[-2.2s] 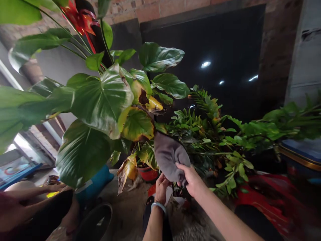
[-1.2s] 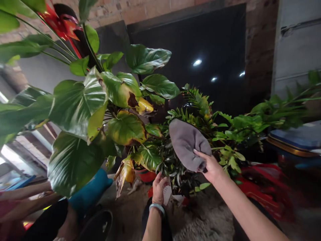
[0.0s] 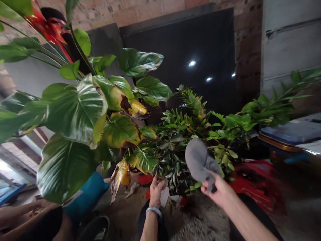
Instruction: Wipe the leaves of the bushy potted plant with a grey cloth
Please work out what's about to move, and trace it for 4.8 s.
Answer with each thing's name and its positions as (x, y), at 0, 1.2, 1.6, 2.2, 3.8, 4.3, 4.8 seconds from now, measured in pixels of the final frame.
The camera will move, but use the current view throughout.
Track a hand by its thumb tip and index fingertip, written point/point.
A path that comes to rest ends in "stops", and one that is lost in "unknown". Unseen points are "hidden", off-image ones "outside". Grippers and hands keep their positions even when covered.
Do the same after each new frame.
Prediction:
grey cloth: hidden (192, 199) (197, 189) (200, 193) (194, 166) (188, 154) (184, 164)
left hand: (164, 180)/(160, 173) (166, 181)/(164, 176) (173, 188)/(172, 182) (213, 217)/(204, 206) (197, 169)/(191, 162) (190, 161)/(187, 155) (184, 170)/(182, 167)

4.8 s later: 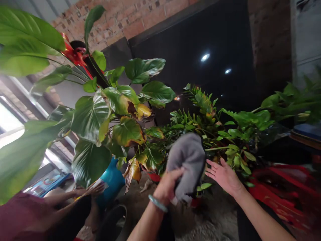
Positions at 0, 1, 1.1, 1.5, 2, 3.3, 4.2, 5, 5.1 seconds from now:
grey cloth: (187, 163) (173, 197) (151, 159) (175, 199) hidden hidden (194, 179) (188, 140) (195, 164)
left hand: (186, 170)/(185, 166) (173, 198)/(170, 195) (157, 169)/(156, 167) (172, 195)/(171, 192) unknown

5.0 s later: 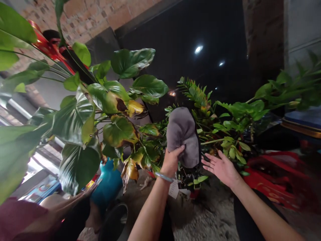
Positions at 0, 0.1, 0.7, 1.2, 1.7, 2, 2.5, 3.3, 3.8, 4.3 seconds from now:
grey cloth: (183, 135) (192, 159) (191, 192) (185, 183) (159, 178) (152, 166) (160, 182) (151, 156) (146, 149) hidden
left hand: (189, 151)/(184, 144) (195, 165)/(191, 159) (194, 188)/(190, 179) (186, 186)/(180, 179) (161, 181)/(157, 178) (156, 176)/(152, 175) (161, 185)/(159, 184) (157, 166)/(154, 165) (157, 165)/(154, 163) unknown
right hand: (216, 151)/(205, 152) (216, 152)/(205, 153) (214, 153)/(206, 155) (211, 153)/(203, 156) (210, 154)/(201, 157) (212, 155)/(204, 157) (211, 156)/(204, 158) (211, 156)/(203, 156) (212, 155)/(204, 155) (216, 152)/(206, 155)

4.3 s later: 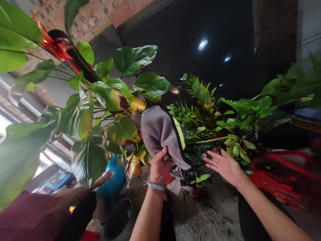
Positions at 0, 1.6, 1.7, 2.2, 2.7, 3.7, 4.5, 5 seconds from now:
grey cloth: hidden (194, 140) (189, 134) (174, 137) (171, 151) (167, 178) (151, 145) (173, 137)

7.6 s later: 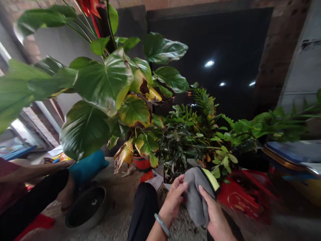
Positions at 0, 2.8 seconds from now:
grey cloth: (199, 194) (188, 188)
right hand: (199, 185)/(194, 183) (190, 180)/(191, 181)

